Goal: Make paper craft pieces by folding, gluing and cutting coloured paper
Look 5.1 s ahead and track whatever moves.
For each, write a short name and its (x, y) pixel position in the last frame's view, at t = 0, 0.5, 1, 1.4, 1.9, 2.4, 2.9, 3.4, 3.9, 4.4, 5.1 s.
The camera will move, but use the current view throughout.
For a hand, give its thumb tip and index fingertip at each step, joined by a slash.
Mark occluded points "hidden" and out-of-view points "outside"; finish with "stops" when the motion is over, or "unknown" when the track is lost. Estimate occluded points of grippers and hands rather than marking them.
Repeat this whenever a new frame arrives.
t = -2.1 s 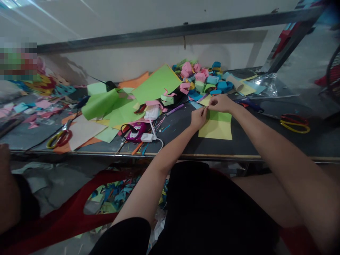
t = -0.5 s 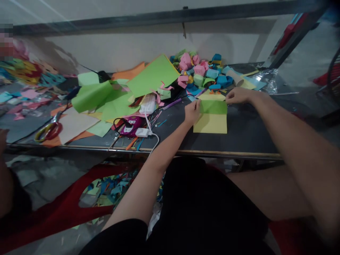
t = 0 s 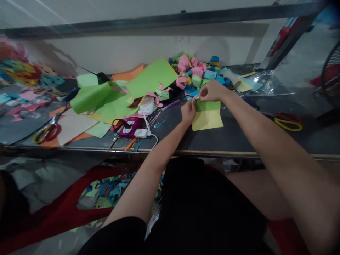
right hand: (198, 102)/(200, 100) (200, 100)/(204, 101) (211, 103)/(215, 103) (219, 98)/(221, 97) (207, 101)/(210, 102) (213, 103)/(216, 104) (215, 102)/(216, 103) (218, 102)/(219, 102) (220, 104)/(222, 104) (237, 100)/(239, 99) (201, 101)/(199, 100)

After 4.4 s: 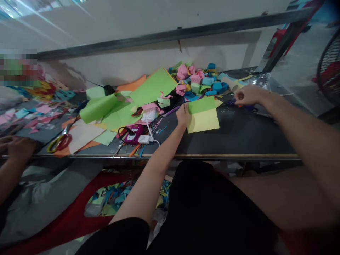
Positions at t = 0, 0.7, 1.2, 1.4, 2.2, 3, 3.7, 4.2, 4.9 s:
yellow and green paper sheet: (202, 115) (210, 121) (212, 120) (206, 118) (210, 123) (210, 119) (210, 122) (203, 121) (204, 121)
left hand: (189, 100)/(189, 109) (198, 103)/(198, 109) (196, 103)/(195, 112) (190, 103)/(190, 112) (197, 105)/(197, 109) (194, 105)/(196, 109) (198, 106)/(198, 109) (196, 107)/(195, 106) (196, 106)/(195, 107)
right hand: (236, 102)/(238, 102) (200, 105)/(198, 104) (212, 106)/(213, 105) (222, 103)/(226, 100) (200, 107)/(200, 106) (207, 106)/(207, 106) (218, 109)/(223, 108) (220, 112)/(222, 112) (220, 112)/(221, 112)

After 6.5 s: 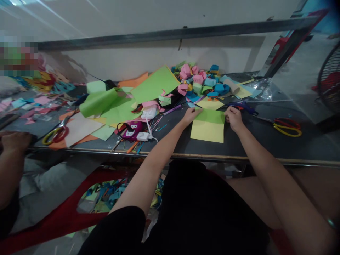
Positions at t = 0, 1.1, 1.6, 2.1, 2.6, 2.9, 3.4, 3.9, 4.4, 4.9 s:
yellow and green paper sheet: (209, 125) (214, 123) (215, 120) stops
left hand: (205, 106)/(198, 114) (208, 111)/(209, 112) (207, 109)/(208, 110) (205, 109)/(207, 108) (205, 110)/(208, 109) (203, 109)/(206, 108) stops
right hand: (223, 112)/(230, 114) (224, 112)/(225, 112) (239, 105)/(239, 103) (218, 108)/(219, 106) (225, 109)/(226, 107) (228, 108)/(229, 106) (221, 104)/(220, 102) (226, 106)/(226, 103) (223, 108)/(226, 104) (221, 107)/(220, 105)

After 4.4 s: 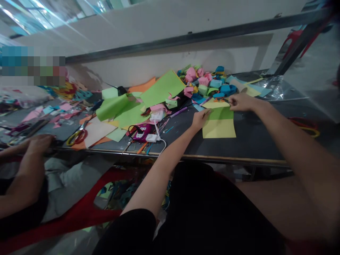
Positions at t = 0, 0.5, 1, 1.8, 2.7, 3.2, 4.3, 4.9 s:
yellow and green paper sheet: (219, 122) (219, 121) (220, 122) (220, 126) (219, 129) (219, 127) (210, 123) (210, 120)
left hand: (209, 111)/(211, 110) (207, 110)/(210, 109) (208, 111)/(210, 109) (209, 114)/(211, 111) (213, 115)/(211, 117) (208, 114)/(207, 116) (202, 111)/(201, 115) (201, 109)/(199, 113)
right hand: (230, 109)/(232, 105) (227, 108)/(226, 107) (216, 109)/(213, 107) (213, 113)/(211, 112) (212, 113)/(209, 112) (209, 113)/(209, 110) (216, 111)/(216, 107) (225, 106)/(224, 103)

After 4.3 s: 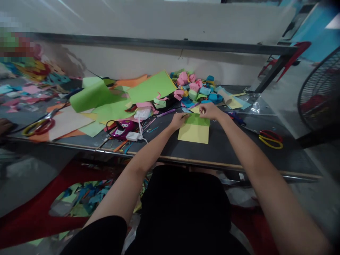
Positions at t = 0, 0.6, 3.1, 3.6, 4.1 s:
right hand: (202, 116)/(203, 113) (211, 113)/(210, 110) unknown

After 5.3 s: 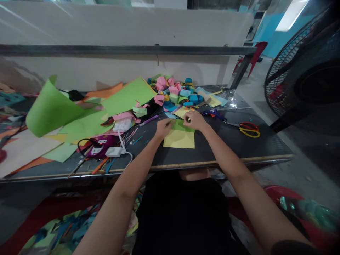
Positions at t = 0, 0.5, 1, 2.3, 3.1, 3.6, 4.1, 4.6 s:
right hand: (186, 122)/(187, 122) (197, 117)/(197, 117) (185, 126)/(183, 126) (189, 125)/(189, 123) (193, 122)/(193, 118) (191, 118)/(193, 117) (193, 116)/(195, 115) (183, 125)/(185, 128)

